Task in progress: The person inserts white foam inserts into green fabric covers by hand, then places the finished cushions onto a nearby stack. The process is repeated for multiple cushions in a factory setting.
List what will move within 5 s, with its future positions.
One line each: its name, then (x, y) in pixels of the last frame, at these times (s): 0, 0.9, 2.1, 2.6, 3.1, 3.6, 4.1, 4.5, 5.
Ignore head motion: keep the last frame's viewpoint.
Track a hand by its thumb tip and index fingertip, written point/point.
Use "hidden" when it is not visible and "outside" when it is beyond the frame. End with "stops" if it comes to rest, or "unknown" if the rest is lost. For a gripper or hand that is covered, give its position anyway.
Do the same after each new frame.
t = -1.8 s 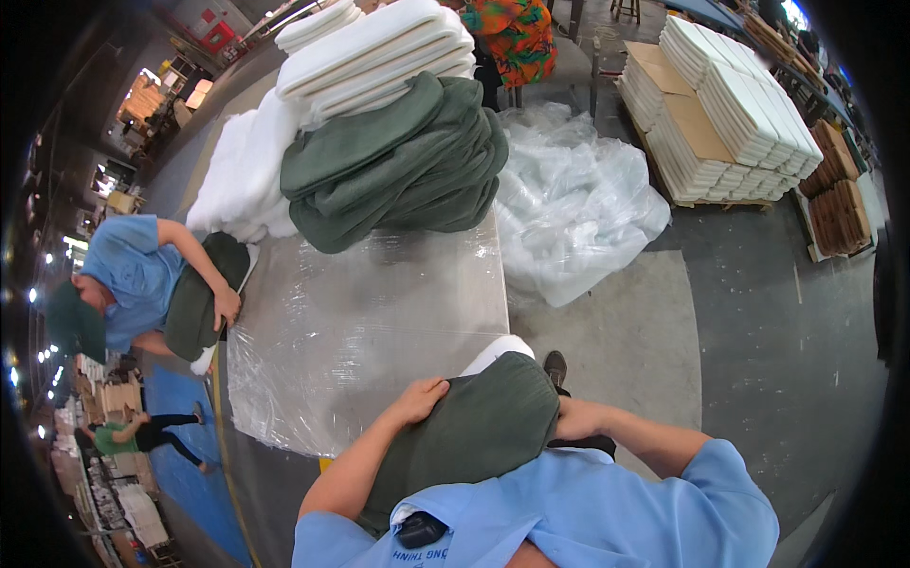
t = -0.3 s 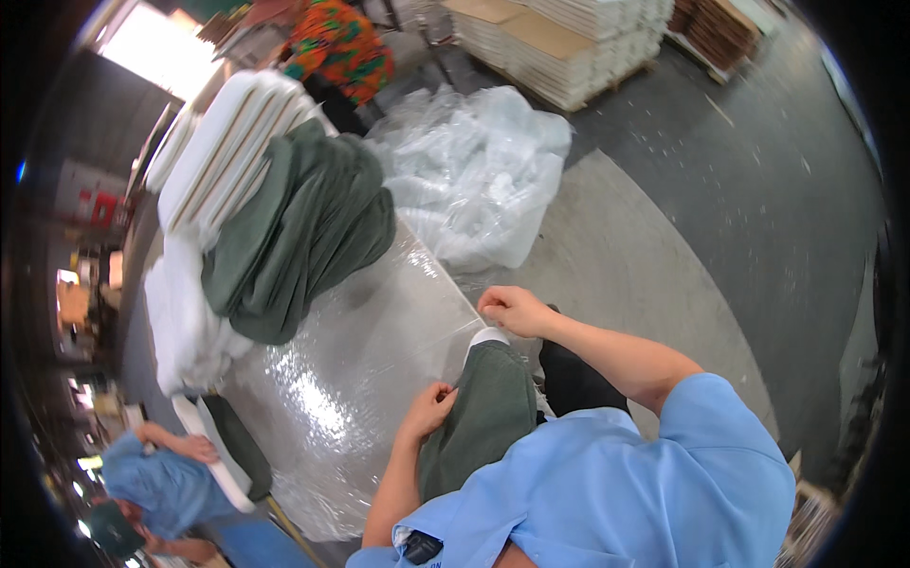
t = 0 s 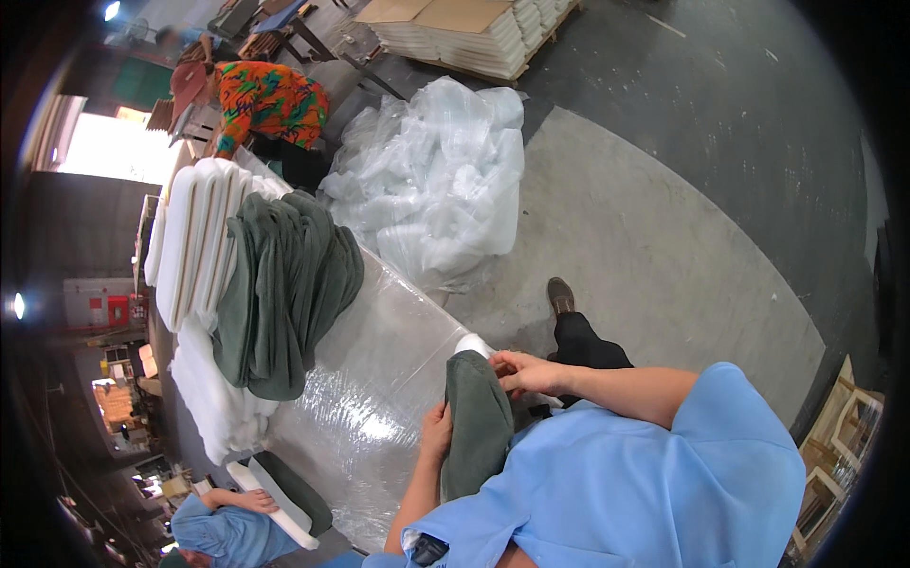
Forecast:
green fabric-covered foam cushion: (476, 423) (474, 388) (528, 372) (533, 368) (533, 404) (532, 405) (534, 411) (529, 404) (532, 401)
left hand: (454, 398)/(463, 397) (460, 363)/(463, 353) (474, 340)/(480, 353) (475, 328)/(477, 340) (496, 351)/(492, 356) (504, 341)/(500, 340) (508, 352)/(512, 359) (496, 344)/(497, 353) (497, 352)/(490, 351)
right hand: (492, 385)/(483, 364) (478, 338)/(483, 319) (525, 303)/(504, 331) (539, 319)/(523, 343) (553, 339)/(540, 358) (516, 304)/(519, 309) (506, 330)/(509, 327) (499, 321)/(501, 320) (504, 315)/(509, 320)

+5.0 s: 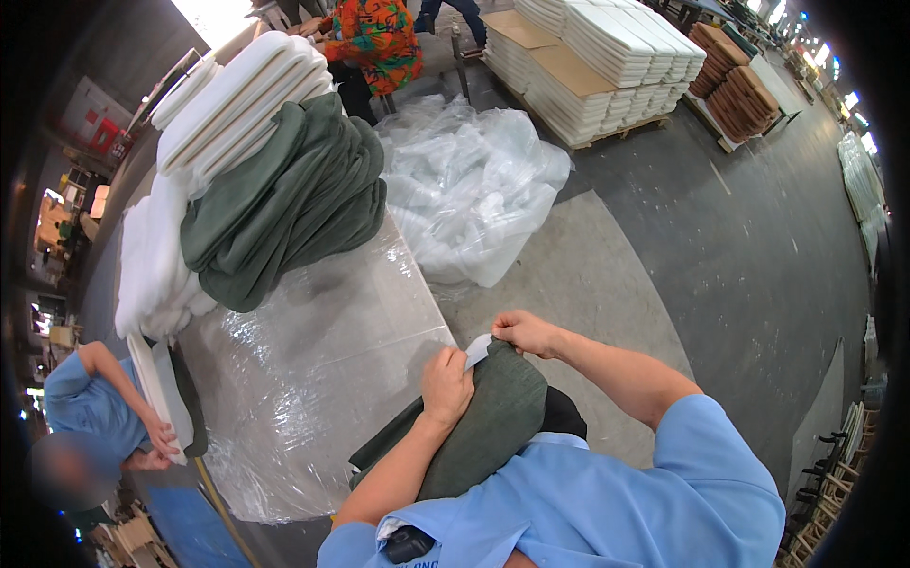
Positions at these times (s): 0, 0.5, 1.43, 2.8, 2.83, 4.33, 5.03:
green fabric-covered foam cushion: (481, 423) (482, 424) (493, 425) (484, 418) (484, 418) (510, 401) (506, 405)
left hand: (470, 364)/(465, 360) (486, 359)/(478, 356) (506, 348)/(490, 364) (497, 341)/(485, 349) (497, 340)/(485, 349) (497, 331)/(489, 342) (502, 338)/(490, 342)
right hand: (489, 335)/(491, 341) (499, 342)/(502, 345) (505, 350)/(509, 356) (497, 338)/(498, 343) stops

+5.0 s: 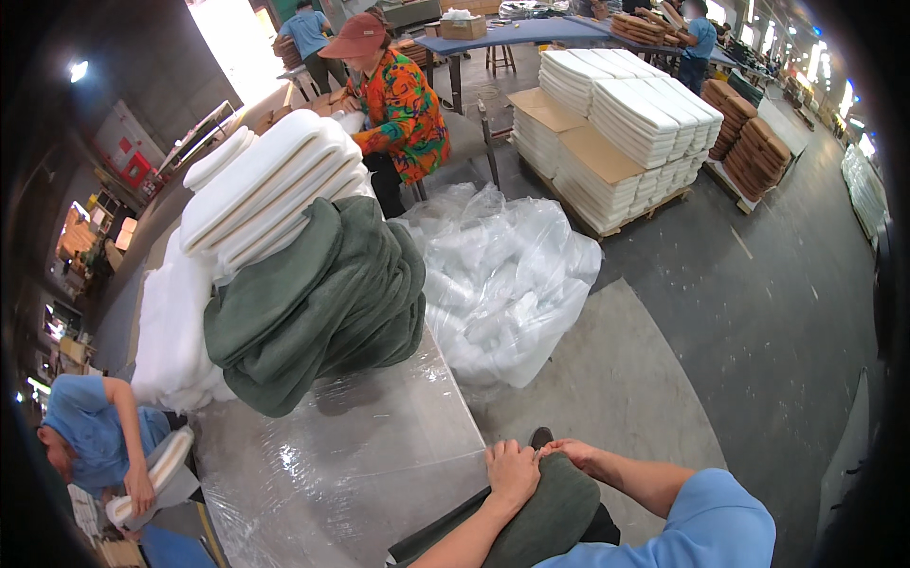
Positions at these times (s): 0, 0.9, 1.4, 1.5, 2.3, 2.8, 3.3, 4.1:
green fabric-covered foam cushion: (543, 518) (538, 511) (546, 508) (548, 509) (520, 523) (529, 525) (537, 520) (543, 518)
left hand: (542, 457)/(529, 460) (544, 446)/(524, 452) (539, 446)/(524, 451) (538, 446)/(523, 451) (532, 449)/(517, 458) (535, 448)/(522, 457) (534, 449)/(524, 450) (532, 444)/(523, 440)
right hand: (536, 449)/(537, 456) (540, 445)/(530, 455) (536, 452)/(532, 460) (535, 457)/(530, 464) (557, 479)/(534, 482) (563, 474)/(539, 481) (557, 455)/(558, 475) (538, 456)/(543, 465)

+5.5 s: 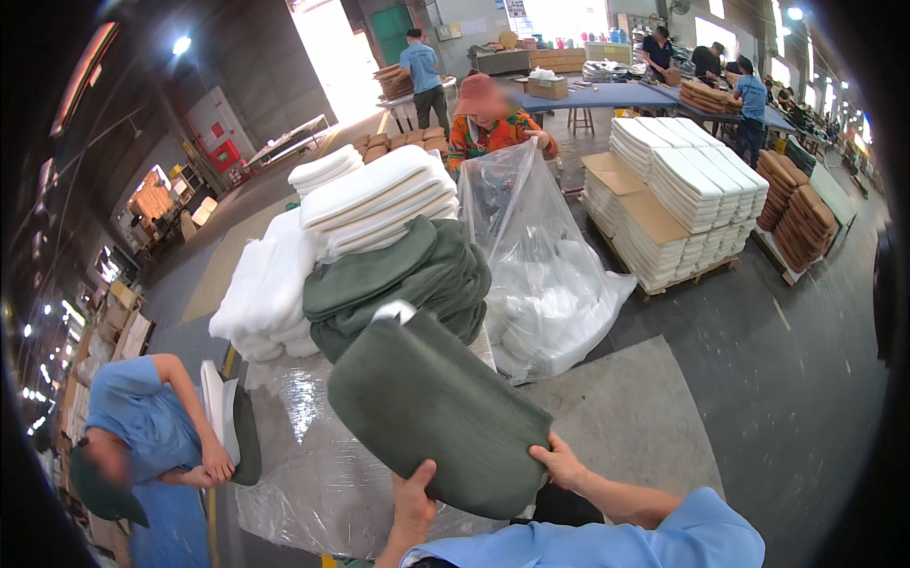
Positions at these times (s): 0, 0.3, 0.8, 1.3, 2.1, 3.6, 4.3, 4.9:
green fabric-covered foam cushion: (438, 416) (446, 424) (452, 480) (474, 492) (474, 491) (487, 500) (525, 506) (537, 519)
left hand: (431, 466)/(413, 442) (422, 454)/(409, 425) (427, 494)/(416, 464) (503, 486)/(503, 441) (526, 463)/(519, 447) (549, 457)/(539, 457) (564, 456)/(553, 461) (554, 463)/(543, 471)
right hand: (526, 447)/(525, 433) (500, 477)/(513, 451) (506, 458)/(508, 460) (511, 474)/(509, 473) (521, 474)/(514, 478) (541, 466)/(528, 467) (561, 456)/(551, 458) (539, 475)/(538, 480)

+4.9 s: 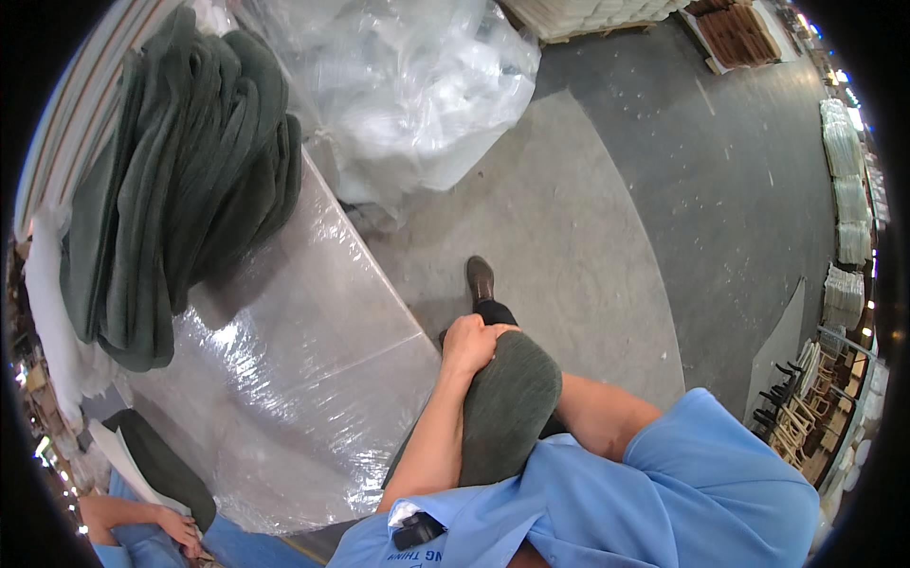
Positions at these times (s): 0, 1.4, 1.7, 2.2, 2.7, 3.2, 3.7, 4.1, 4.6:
green fabric-covered foam cushion: (502, 415) (451, 441) (434, 432) (432, 434) (444, 434) (435, 467) (433, 459) (406, 456) (356, 484)
left hand: (495, 328)/(483, 341) (413, 413)/(405, 395) (385, 416)/(375, 414) (390, 453)/(393, 454) (375, 447)/(382, 452) (380, 509)/(379, 498) (387, 525)/(406, 504) (350, 529)/(358, 508) (286, 519)/(283, 485)
right hand: (479, 344)/(480, 352) (469, 305)/(475, 354) (393, 348)/(400, 353) (369, 365)/(395, 356) (368, 349)/(392, 345) (384, 369)/(386, 349) (402, 310)/(407, 358) (399, 297)/(402, 339) (411, 487)/(372, 452)

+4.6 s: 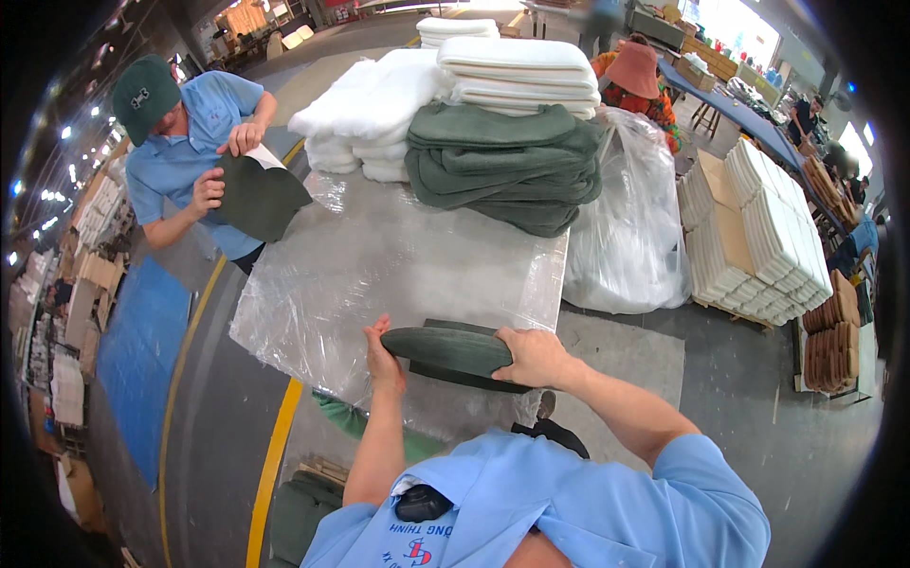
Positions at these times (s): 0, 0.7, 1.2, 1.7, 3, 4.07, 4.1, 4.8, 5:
green fabric-covered foam cushion: (455, 354) (504, 291) (518, 359) (527, 367) (524, 401) (519, 418) (521, 420) (518, 401) (523, 405)
left hand: (361, 326)/(388, 317) (469, 255)/(496, 260) (537, 369)/(531, 373) (537, 356)/(526, 357) (537, 338)/(527, 343) (505, 367)/(486, 373) (502, 368)/(483, 375) (461, 392)/(444, 397) (457, 387)/(444, 393)
right hand: (497, 376)/(501, 339) (518, 328)/(534, 304) (548, 361)/(559, 350) (551, 372)/(550, 365) (549, 374)/(534, 381) (561, 374)/(545, 382) (561, 374)/(545, 383) (564, 321)/(567, 334) (555, 344)/(567, 344)

